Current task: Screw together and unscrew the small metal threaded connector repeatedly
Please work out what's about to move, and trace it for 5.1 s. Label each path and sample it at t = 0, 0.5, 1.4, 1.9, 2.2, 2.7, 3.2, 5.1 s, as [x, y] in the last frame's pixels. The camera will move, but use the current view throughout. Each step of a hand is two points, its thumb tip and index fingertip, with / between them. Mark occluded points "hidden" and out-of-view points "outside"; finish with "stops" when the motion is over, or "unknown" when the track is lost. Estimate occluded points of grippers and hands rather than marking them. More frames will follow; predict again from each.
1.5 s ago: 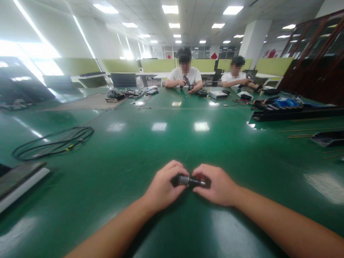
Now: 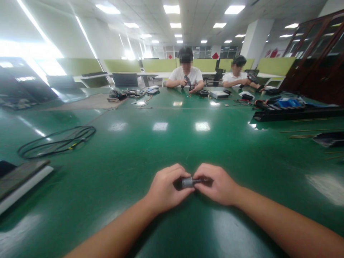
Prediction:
small metal threaded connector: [190, 183] [190, 182] [188, 181] [186, 179] [184, 177] [182, 175] [180, 171] outside
left hand: [192, 188]/[191, 180] [191, 188]/[190, 180] [190, 187]/[189, 179] [188, 185]/[187, 177] [187, 182]/[185, 175] [184, 179]/[183, 173] [183, 176]/[179, 169] [153, 198]/[161, 184]
right hand: [198, 186]/[194, 183] [198, 186]/[195, 183] [197, 185]/[197, 182] [198, 182]/[199, 180] [198, 180]/[198, 177] [199, 177]/[200, 176] [199, 176]/[200, 175] [195, 182]/[195, 179]

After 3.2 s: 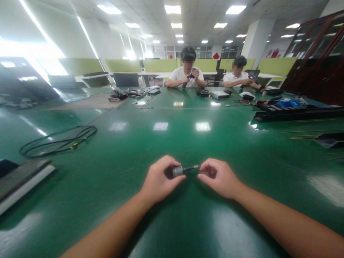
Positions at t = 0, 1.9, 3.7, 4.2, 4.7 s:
small metal threaded connector: [181, 171] outside hidden hidden [122, 183]
left hand: [184, 175]/[180, 169] [154, 197]/[162, 183] unknown
right hand: [200, 176]/[201, 174] [196, 181]/[196, 179] [195, 186]/[193, 182] stops

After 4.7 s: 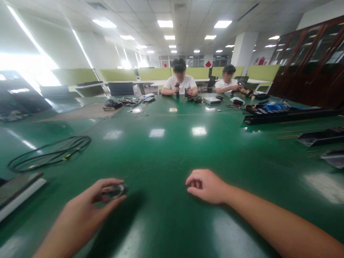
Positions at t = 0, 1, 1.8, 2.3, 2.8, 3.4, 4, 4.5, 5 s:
small metal threaded connector: [116, 191] [179, 183] [179, 178] [178, 177] [178, 177] [180, 179] [180, 180] [178, 178] [177, 176]
left hand: [135, 194]/[131, 182] [185, 191]/[187, 186] [183, 188]/[186, 181] [183, 187]/[184, 173] [183, 186]/[182, 180] [185, 188]/[185, 182] [186, 188]/[185, 182] [185, 186]/[184, 179] [184, 184]/[183, 177]
right hand: [189, 191]/[188, 188] [189, 192]/[194, 190] [190, 193]/[190, 188] [191, 190]/[188, 183] [194, 187]/[189, 178] [191, 188]/[188, 185] [191, 188]/[190, 185] [191, 185]/[190, 183] [191, 183]/[192, 182]

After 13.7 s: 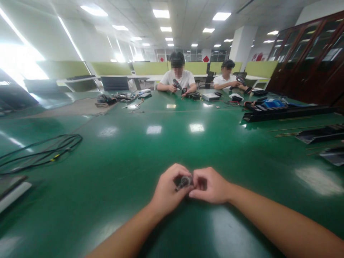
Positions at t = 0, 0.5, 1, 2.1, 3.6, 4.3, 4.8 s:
small metal threaded connector: [185, 182] [185, 184] [185, 175] stops
left hand: [193, 185]/[191, 180] [191, 185]/[191, 181] [195, 184]/[188, 172] [188, 178]/[187, 170] [190, 180]/[190, 172] [189, 178]/[189, 170] [188, 177]/[187, 168]
right hand: [190, 196]/[198, 190] [190, 197]/[198, 191] [189, 198]/[198, 190] [196, 179]/[194, 172] [195, 178]/[193, 178] stops

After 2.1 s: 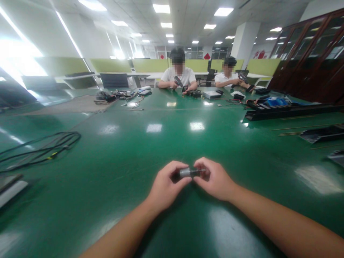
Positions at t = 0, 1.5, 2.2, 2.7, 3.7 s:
left hand: [190, 177]/[188, 170] [191, 180]/[191, 171] [190, 178]/[190, 169] [189, 177]/[188, 168] [185, 173]/[184, 163]

